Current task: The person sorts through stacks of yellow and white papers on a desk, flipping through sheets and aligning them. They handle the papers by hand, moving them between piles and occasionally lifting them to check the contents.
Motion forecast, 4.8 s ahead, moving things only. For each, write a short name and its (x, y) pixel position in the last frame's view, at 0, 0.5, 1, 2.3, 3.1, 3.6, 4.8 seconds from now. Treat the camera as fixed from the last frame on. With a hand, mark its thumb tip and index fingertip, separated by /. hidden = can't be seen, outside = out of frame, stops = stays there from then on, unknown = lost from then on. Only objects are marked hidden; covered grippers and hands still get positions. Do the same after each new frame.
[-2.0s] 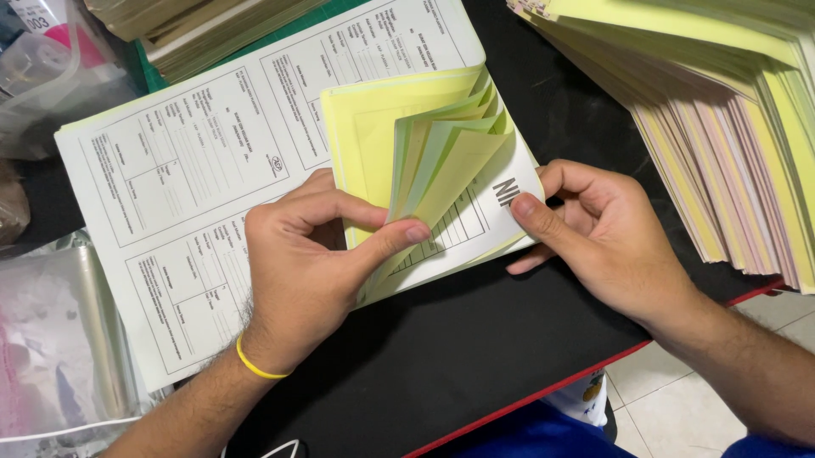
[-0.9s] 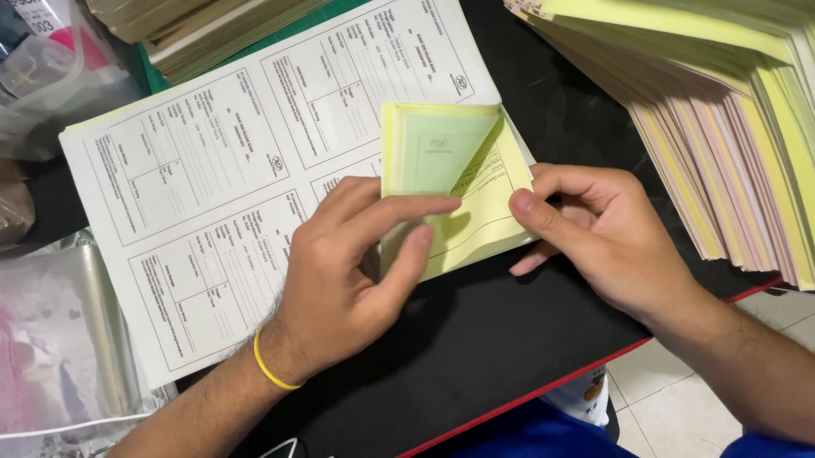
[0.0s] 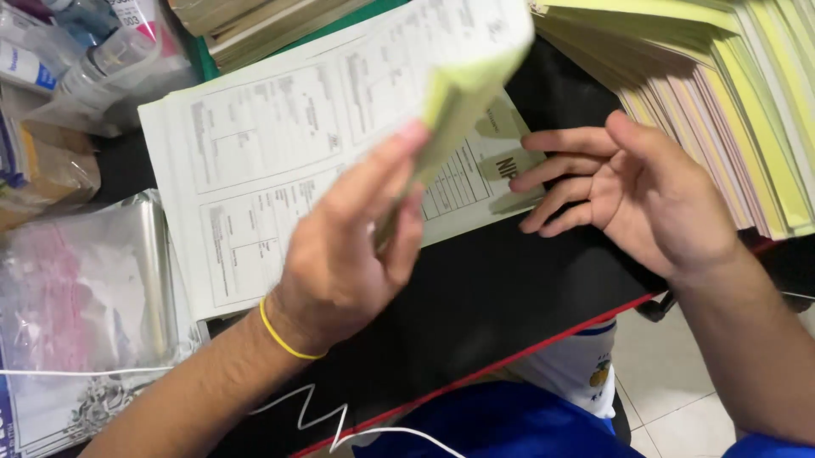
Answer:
bundle of four-panel forms with yellow back: (337, 159) (469, 220) (469, 296) (445, 297) outside (630, 425) (513, 308)
left hand: (420, 191)/(399, 147) (472, 362)/(431, 276) (249, 391)/(187, 365) (231, 387)/(197, 351) outside outside/(280, 359) (302, 416)/(251, 380)
right hand: (609, 125)/(519, 152) (621, 199)/(615, 174) (745, 303)/(733, 291) (667, 302)/(681, 280) (626, 379)/(568, 346) outside (712, 345)/(736, 299)

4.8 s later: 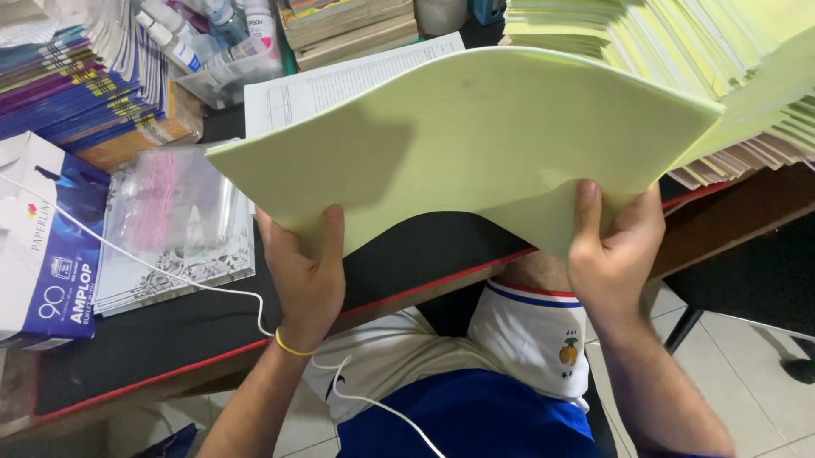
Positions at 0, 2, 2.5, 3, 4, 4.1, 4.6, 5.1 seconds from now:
bundle of four-panel forms with yellow back: (465, 140) (808, 92) outside outside outside outside outside outside
left hand: (330, 208)/(304, 182) outside unknown

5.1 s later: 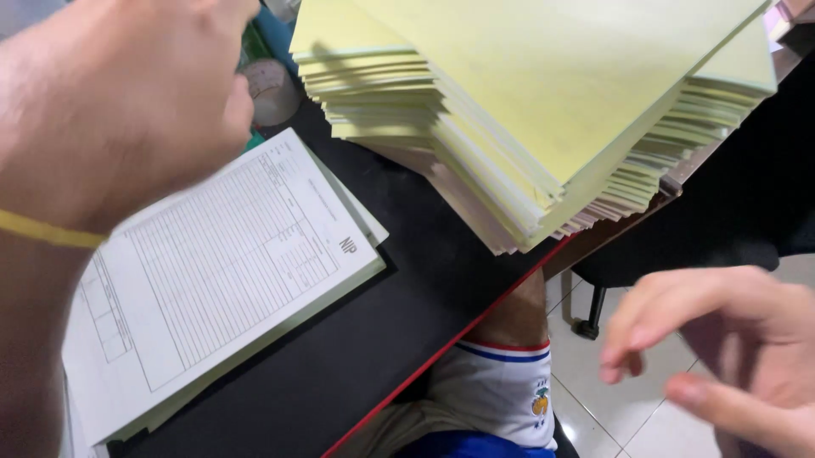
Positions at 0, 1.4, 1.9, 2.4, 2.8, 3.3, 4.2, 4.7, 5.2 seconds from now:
stack of white and yellow NIP table forms: (210, 280) (188, 262) (192, 258) (201, 259) (203, 257) (201, 259) (191, 252) stops
left hand: (220, 71)/(220, 61) (256, 280)/(259, 282) (270, 283)/(266, 278) (265, 298)/(260, 298) (257, 293)/(255, 294) (270, 290)/(274, 296) (254, 303)/(269, 305) (255, 297)/(265, 306) (271, 297)/(277, 296)
right hand: (668, 382)/(634, 342) (385, 267)/(382, 218) (355, 224)/(329, 215) (360, 236)/(348, 215) (365, 231)/(354, 219) (372, 240)/(377, 224) (379, 243)/(371, 239) (374, 249)/(371, 245) (370, 239)/(365, 233)

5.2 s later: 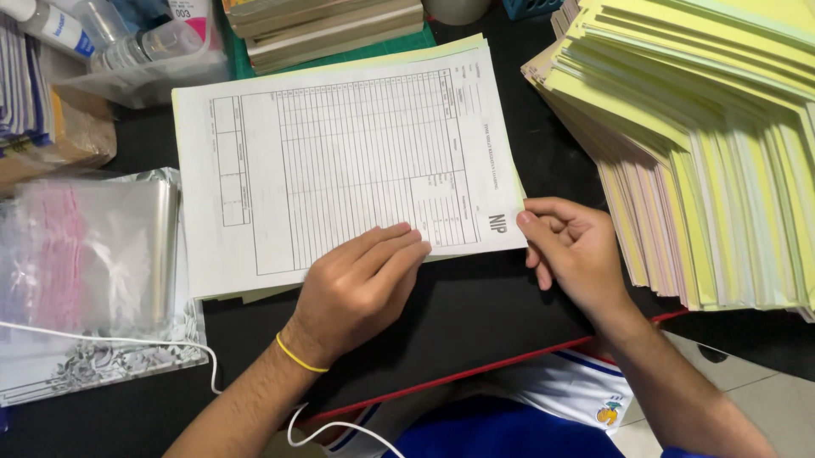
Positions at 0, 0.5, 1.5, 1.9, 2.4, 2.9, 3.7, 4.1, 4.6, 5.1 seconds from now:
left hand: (422, 250)/(427, 251) (428, 253)/(433, 247) (430, 218)/(469, 206) (459, 236)/(447, 195) (421, 214)/(423, 180) (397, 203)/(407, 169) (466, 250)/(443, 194) (454, 242)/(441, 195) (452, 241)/(429, 191) (417, 208)/(415, 210)
right hand: (521, 217)/(512, 206) (523, 226)/(508, 223) (517, 229)/(517, 206) (501, 226)/(532, 187) (507, 221)/(520, 196) (501, 219)/(527, 185) (532, 227)/(525, 203) (539, 205)/(535, 166) (507, 212)/(499, 155) (507, 207)/(499, 184)

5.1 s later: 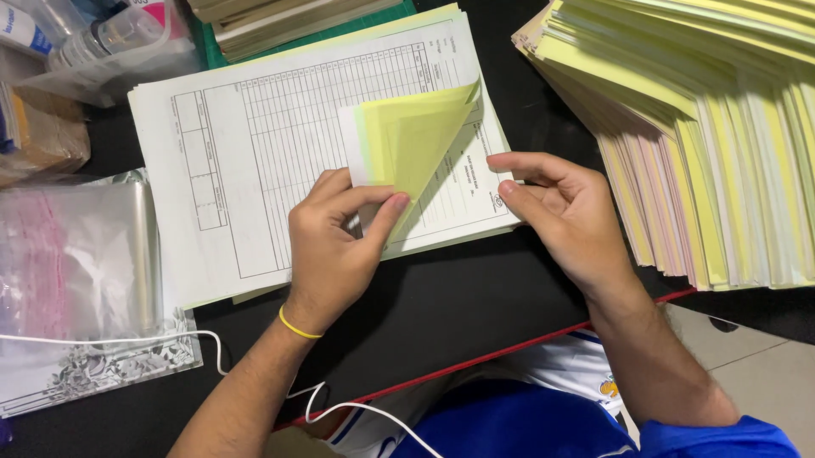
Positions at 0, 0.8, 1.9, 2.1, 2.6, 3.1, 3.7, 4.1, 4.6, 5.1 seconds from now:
left hand: (401, 196)/(399, 198) (390, 189)/(356, 161) (433, 229)/(417, 193) (407, 203)/(402, 206) (397, 197)/(389, 203) (384, 205)/(418, 183) (425, 216)/(408, 169) (445, 229)/(411, 171) (445, 223)/(419, 180) (447, 219)/(418, 179)
right hand: (499, 189)/(490, 164) (482, 192)/(494, 141) (504, 174)/(488, 194) (495, 186)/(492, 195) (507, 183)/(492, 190) (483, 199)/(479, 181) (497, 196)/(515, 153) (499, 200)/(511, 141) (501, 195)/(509, 139) (501, 196)/(502, 131)

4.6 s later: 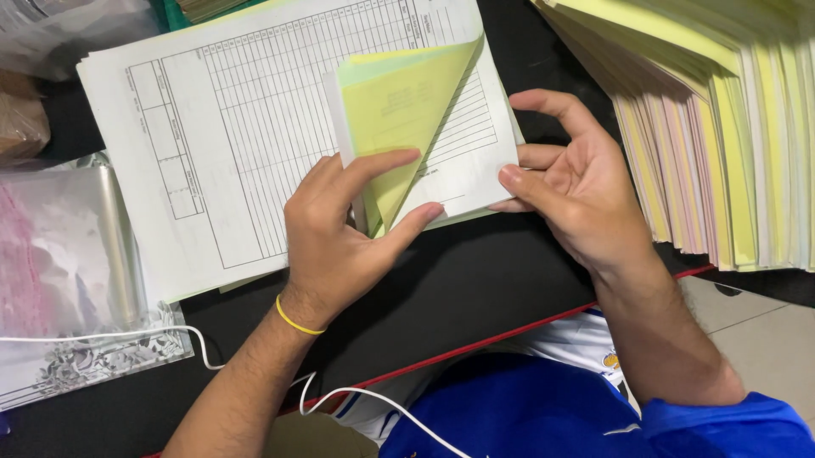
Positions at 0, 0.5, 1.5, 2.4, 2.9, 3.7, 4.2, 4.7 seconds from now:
left hand: (438, 206)/(408, 158) (440, 201)/(406, 157) (380, 164)/(376, 174) (352, 196)/(411, 162) (429, 194)/(420, 161) (365, 156)/(349, 152) (437, 214)/(405, 163) (445, 205)/(423, 176)
right hand: (501, 173)/(511, 106) (501, 174)/(502, 97) (504, 170)/(516, 89) (494, 167)/(484, 172) (492, 167)/(488, 180) (498, 174)/(488, 166) (500, 170)/(496, 182) (495, 169)/(504, 188)

